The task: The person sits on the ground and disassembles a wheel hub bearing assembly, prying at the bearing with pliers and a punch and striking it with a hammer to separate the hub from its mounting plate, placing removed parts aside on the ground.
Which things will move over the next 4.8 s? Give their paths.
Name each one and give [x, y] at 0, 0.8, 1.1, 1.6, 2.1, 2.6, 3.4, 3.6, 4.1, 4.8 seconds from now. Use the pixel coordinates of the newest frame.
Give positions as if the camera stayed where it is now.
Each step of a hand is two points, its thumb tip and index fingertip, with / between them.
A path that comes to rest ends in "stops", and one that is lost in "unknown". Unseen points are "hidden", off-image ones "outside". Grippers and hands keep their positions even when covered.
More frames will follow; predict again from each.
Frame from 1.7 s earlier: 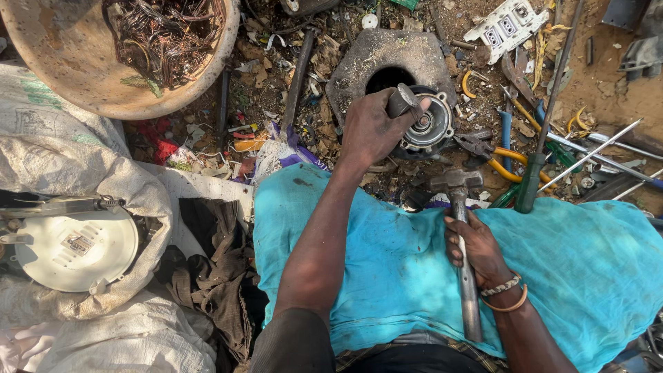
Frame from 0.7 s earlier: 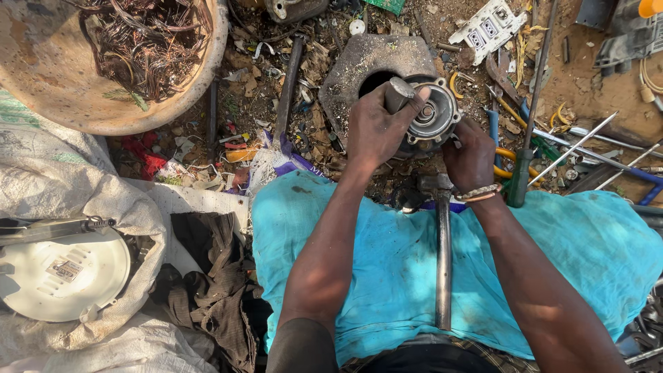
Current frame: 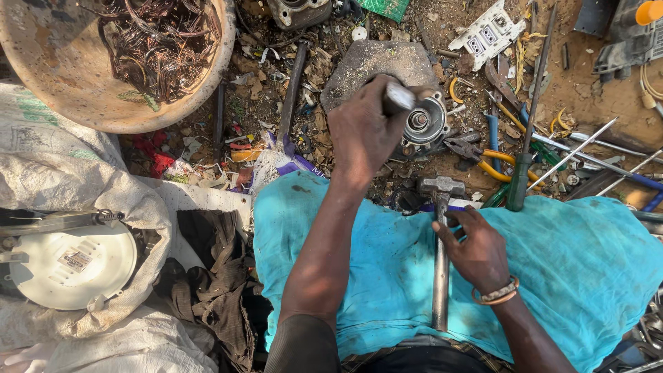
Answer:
hammer with steel handle: [441, 243] [474, 255] [494, 257] [618, 229] [641, 257] [639, 282] [634, 291] [615, 296] [571, 255] [461, 242]
flat steel chisel: [398, 99] [502, 127] [502, 114] [500, 114] [491, 110] [493, 120] [453, 129] [455, 126] [466, 130] [326, 123]
left hand: [423, 105]/[406, 90] [533, 122]/[560, 99] [537, 113]/[554, 76] [535, 108]/[550, 80] [528, 104]/[534, 84] [530, 104]/[537, 82] [497, 111]/[491, 94] [494, 109]/[496, 96] [516, 118]/[515, 99] [306, 78]/[276, 67]
right hand: [435, 226]/[452, 212] [458, 217]/[448, 217] [487, 217]/[480, 213] [629, 208]/[630, 190] [636, 207]/[639, 188] [641, 209]/[646, 189] [649, 224]/[660, 199] [634, 229]/[647, 200] [566, 237]/[574, 205] [445, 211]/[442, 208]

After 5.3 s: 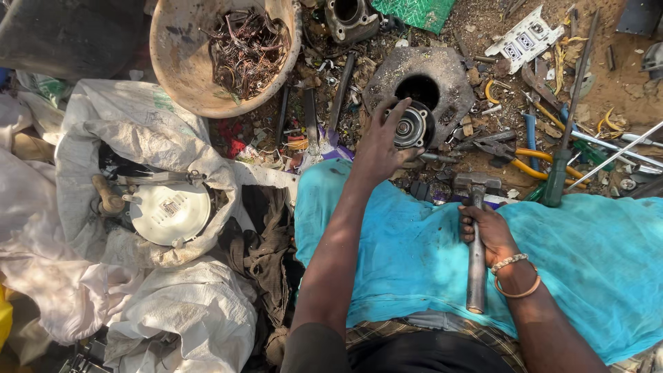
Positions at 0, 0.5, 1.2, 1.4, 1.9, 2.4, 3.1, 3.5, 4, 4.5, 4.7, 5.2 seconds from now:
round metal hub bearing assembly with black pulley: [407, 126] [412, 111] [395, 55] [407, 85] [425, 109] [437, 106] [428, 108] [430, 119] [430, 125] [428, 122] [427, 109] [448, 118]
hammer with steel handle: [477, 236] [465, 233] [461, 238] [460, 238] [461, 239] [462, 243] stops
left hand: [423, 152]/[408, 97] [413, 136]/[407, 83] [395, 84]/[382, 14] [406, 115]/[395, 45] [411, 147]/[408, 73] [434, 134]/[435, 76] [442, 142]/[429, 81] [438, 153]/[437, 94] [425, 151]/[436, 98] [427, 145]/[434, 96] [442, 133]/[426, 82] [457, 127]/[446, 87]
right hand: [461, 206]/[462, 205] [448, 200]/[448, 201] [446, 209]/[451, 209] [447, 210]/[451, 212] [447, 213]/[451, 214] [450, 217]/[454, 216] [455, 175]/[457, 160] [442, 180]/[446, 170] [453, 175]/[452, 165] [457, 172]/[457, 162] [464, 172]/[469, 160] [465, 166]/[488, 143]

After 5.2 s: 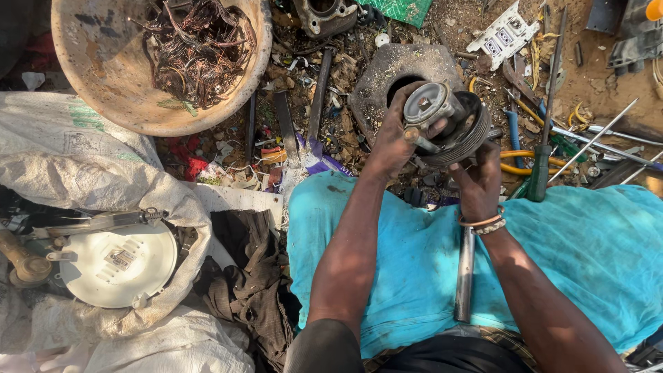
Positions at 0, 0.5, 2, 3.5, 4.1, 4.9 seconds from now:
round metal hub bearing assembly with black pulley: [440, 120] [440, 114] [425, 90] [432, 88] stops
hammer with steel handle: [466, 249] [466, 249] [465, 243] [630, 225] [579, 198] [478, 158]
left hand: [447, 128]/[431, 86] [453, 125]/[427, 84] [422, 113]/[414, 59] [418, 138]/[424, 58] [428, 135]/[418, 55] [418, 131]/[418, 59]
right hand: [451, 165]/[469, 139] [430, 160]/[442, 137] [447, 238]/[471, 208] [561, 218]/[592, 197] [518, 211]/[547, 198] [478, 185]/[503, 149]

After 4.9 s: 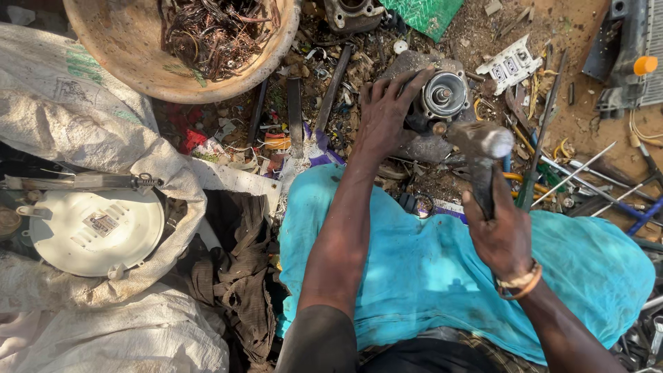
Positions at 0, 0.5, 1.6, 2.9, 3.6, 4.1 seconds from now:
round metal hub bearing assembly with black pulley: [438, 98] [439, 97] [443, 98] [445, 93] [447, 85] [440, 80]
hammer with steel handle: [483, 171] [487, 164] [582, 236] [508, 172] [521, 170] [495, 258]
left hand: [417, 141]/[430, 71] [416, 138]/[431, 71] [421, 137]/[434, 73] [413, 129]/[434, 72] [411, 126]/[432, 72] [441, 111]/[448, 60]
right hand: [470, 199]/[497, 168] [475, 199]/[504, 171] [491, 199]/[506, 191] [476, 189]/[491, 183] [492, 196]/[515, 188] [481, 278]/[481, 277]

